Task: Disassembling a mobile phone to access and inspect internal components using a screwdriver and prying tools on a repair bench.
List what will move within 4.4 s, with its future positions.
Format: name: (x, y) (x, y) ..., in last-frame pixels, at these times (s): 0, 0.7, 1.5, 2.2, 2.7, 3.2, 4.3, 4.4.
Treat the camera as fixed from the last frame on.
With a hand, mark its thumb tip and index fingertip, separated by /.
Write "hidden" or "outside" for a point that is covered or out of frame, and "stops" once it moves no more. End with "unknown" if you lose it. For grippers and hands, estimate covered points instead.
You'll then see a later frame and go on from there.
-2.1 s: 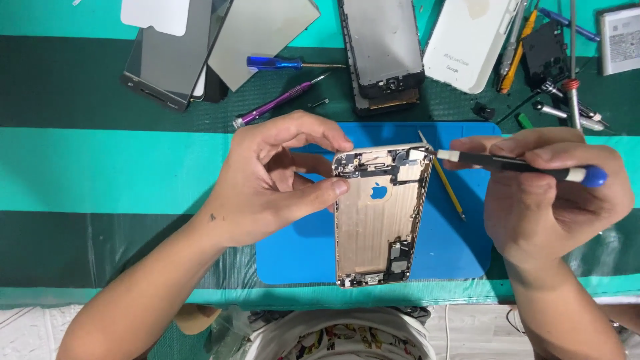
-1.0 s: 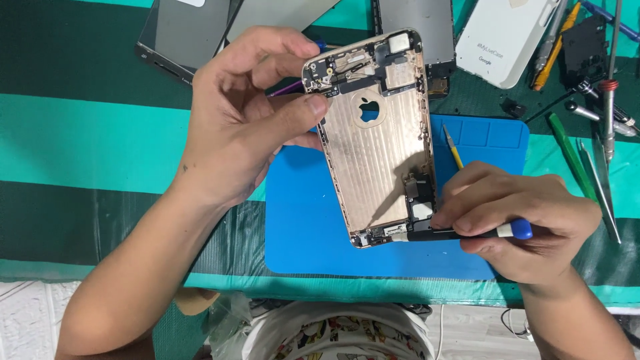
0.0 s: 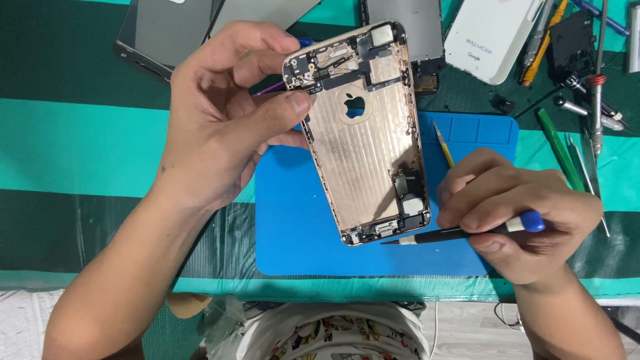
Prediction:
gold iPhone rear housing: (360, 135) (360, 134) (360, 136) (362, 142) (358, 154) (351, 175) (349, 133) (349, 136)
black screwdriver with blue cap: (460, 232) (474, 227) (523, 219) (535, 211) (525, 212) (506, 218) (413, 240) (407, 234)
left hand: (306, 103)/(292, 54) (304, 105)/(291, 53) (305, 104)/(293, 54) (301, 103)/(292, 51) (296, 102)/(288, 53) (302, 112)/(291, 58) (273, 88)/(238, 45) (272, 87)/(238, 44)
right hand: (469, 239)/(468, 226) (482, 232)/(481, 218) (547, 214)/(540, 205) (555, 195)/(541, 196) (548, 201)/(531, 197) (522, 206)/(510, 204) (419, 265)/(413, 261) (417, 260)/(409, 255)

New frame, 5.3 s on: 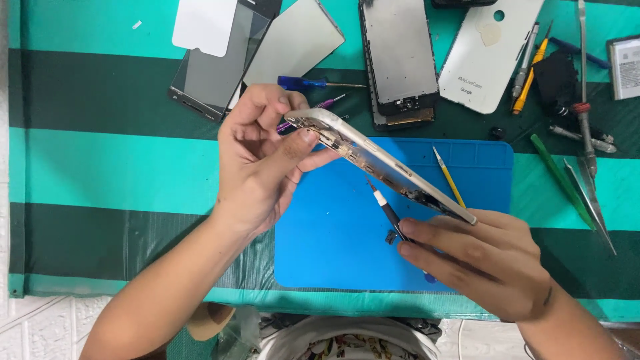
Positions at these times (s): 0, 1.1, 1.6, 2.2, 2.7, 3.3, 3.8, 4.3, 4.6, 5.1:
gold iPhone rear housing: (378, 165) (400, 180) (404, 183) (419, 160) (387, 173) (378, 197) (372, 192) (377, 190) (380, 189) (383, 205)
black screwdriver with blue cap: (397, 227) (385, 213) (387, 215) (399, 223) (515, 228) (502, 211) (465, 192) (469, 196) (482, 201) (501, 219)
left hand: (315, 139)/(292, 114) (331, 164)/(312, 140) (323, 157)/(305, 141) (342, 165)/(330, 147) (340, 155)/(331, 129) (349, 156)/(349, 141) (347, 150)/(350, 132) (350, 159)/(352, 137) (348, 160)/(346, 136) (342, 179)/(342, 145)
right hand: (418, 258)/(402, 249) (407, 243)/(389, 237) (405, 247)/(393, 241) (423, 255)/(406, 240) (507, 234)/(515, 220) (501, 215)/(508, 200) (469, 197)/(453, 186) (470, 199)/(464, 187) (485, 204)/(469, 195) (516, 231)/(499, 219)

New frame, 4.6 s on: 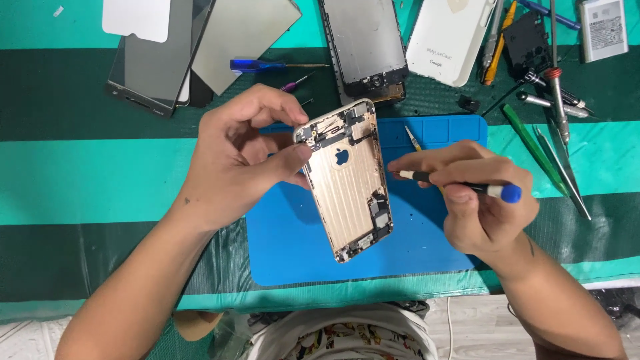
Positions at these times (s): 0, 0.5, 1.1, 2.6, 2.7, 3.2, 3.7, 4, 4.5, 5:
gold iPhone rear housing: (345, 180) (348, 199) (349, 207) (367, 206) (368, 205) (364, 205) (362, 206) (353, 189) (340, 179) (326, 162)
black screwdriver with blue cap: (452, 183) (472, 202) (464, 181) (449, 155) (451, 154) (458, 159) (456, 159) (445, 151) (439, 149) (441, 141)
left hand: (308, 151)/(304, 124) (300, 174)/(297, 136) (311, 176)/(315, 136) (334, 215)/(321, 178) (335, 214)/(321, 178) (321, 195)/(301, 166) (312, 190)/(294, 160) (297, 152)/(290, 136) (281, 142)/(278, 127) (274, 123)/(268, 109)
right hand: (455, 187)/(439, 178) (486, 215)/(470, 201) (484, 187)/(466, 177) (471, 166)/(447, 158) (473, 164)/(450, 156) (477, 160)/(453, 163) (473, 161)/(448, 163) (458, 152)/(427, 151) (455, 142)/(427, 144) (454, 135)/(428, 140)

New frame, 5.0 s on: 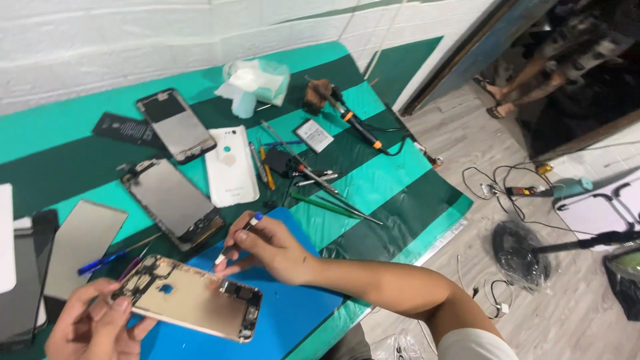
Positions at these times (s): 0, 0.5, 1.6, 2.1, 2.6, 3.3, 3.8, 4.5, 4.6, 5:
gold iPhone rear housing: (190, 298) (194, 298) (180, 285) (176, 285) (190, 290) stops
black screwdriver with blue cap: (237, 241) (239, 243) (223, 288) (231, 291) (234, 302) (236, 318) (229, 330) hidden hidden hidden
left hand: (127, 295)/(119, 288) (130, 292)/(119, 284) (169, 296)/(147, 259) (169, 304)/(155, 267) (185, 317)/(175, 273) (189, 316)/(178, 273) (194, 323)/(182, 275) stops
right hand: (239, 235)/(232, 244) (239, 236)/(232, 245) (228, 288)/(195, 277) (224, 300)/(223, 297) (225, 318)/(228, 318) (230, 333)/(229, 332) (224, 337)/(222, 342) (233, 354)/(200, 344) (227, 347)/(194, 340) (221, 335)/(202, 348)

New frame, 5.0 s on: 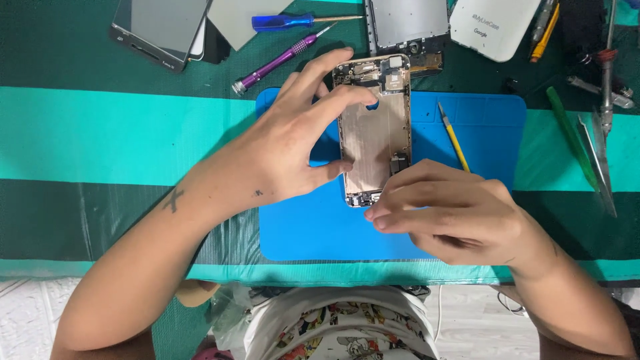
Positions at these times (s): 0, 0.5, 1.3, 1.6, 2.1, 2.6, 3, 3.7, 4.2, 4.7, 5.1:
gold iPhone rear housing: (374, 131) (374, 132) (373, 131) (374, 132) (376, 136) (392, 144) (382, 133) (379, 130) (378, 127) stops
black screwdriver with blue cap: hidden (403, 216) (390, 212) (391, 216) (393, 223) (396, 230) hidden hidden hidden hidden hidden
left hand: (348, 167)/(374, 103) (349, 168)/(373, 104) (346, 169)/(373, 104) (346, 169)/(372, 109) (355, 159)/(376, 107) (374, 164)/(384, 144) (394, 244)/(416, 238) (394, 235)/(418, 230) (394, 234)/(415, 232) (396, 232)/(415, 228) (398, 227)/(425, 218)
right hand: (399, 223)/(376, 223) (400, 220)/(390, 207) (400, 233)/(380, 227) (407, 214)/(388, 215) (411, 230)/(379, 226) (395, 240)/(385, 210) (393, 225)/(388, 221) (381, 233)/(387, 214) (384, 227)/(390, 210) (392, 218)/(393, 218) (405, 225)/(393, 220)

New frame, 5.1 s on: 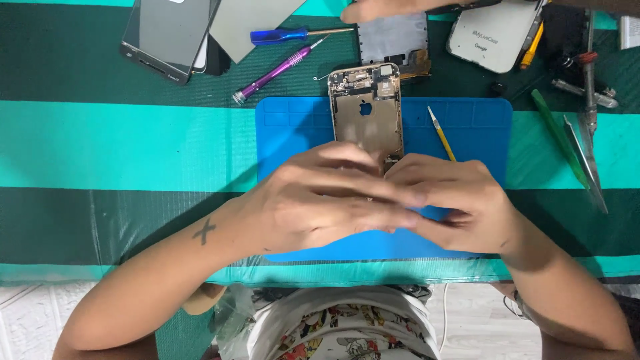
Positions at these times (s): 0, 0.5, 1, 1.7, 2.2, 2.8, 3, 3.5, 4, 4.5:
gold iPhone rear housing: (367, 128) (390, 136) (384, 137) stops
black screwdriver with blue cap: hidden (446, 169) (482, 122) (396, 134) (377, 167) (441, 171) (527, 101) (529, 81) outside (481, 56)
phone display with perforated metal back and orange flex cable: (393, 35) (393, 35) (393, 35) (393, 35) (393, 35) (393, 35) (527, 87) (502, 54) outside outside
left hand: (389, 223)/(412, 213) (384, 204)/(392, 177) (360, 142)/(360, 132) (342, 95)/(348, 85) (341, 112)/(341, 97) (353, 132)/(336, 139) (347, 142)/(333, 134) (355, 133)/(337, 128) (348, 129)/(326, 121) (340, 110)/(325, 104)
right hand: (396, 222)/(386, 217) (439, 179)/(452, 162) (485, 128)/(470, 122) (402, 140)/(397, 124) (377, 168)/(373, 157) (417, 157)/(430, 163) (484, 135)/(538, 109) (473, 119)/(519, 77) outside (441, 52)/(491, 76)

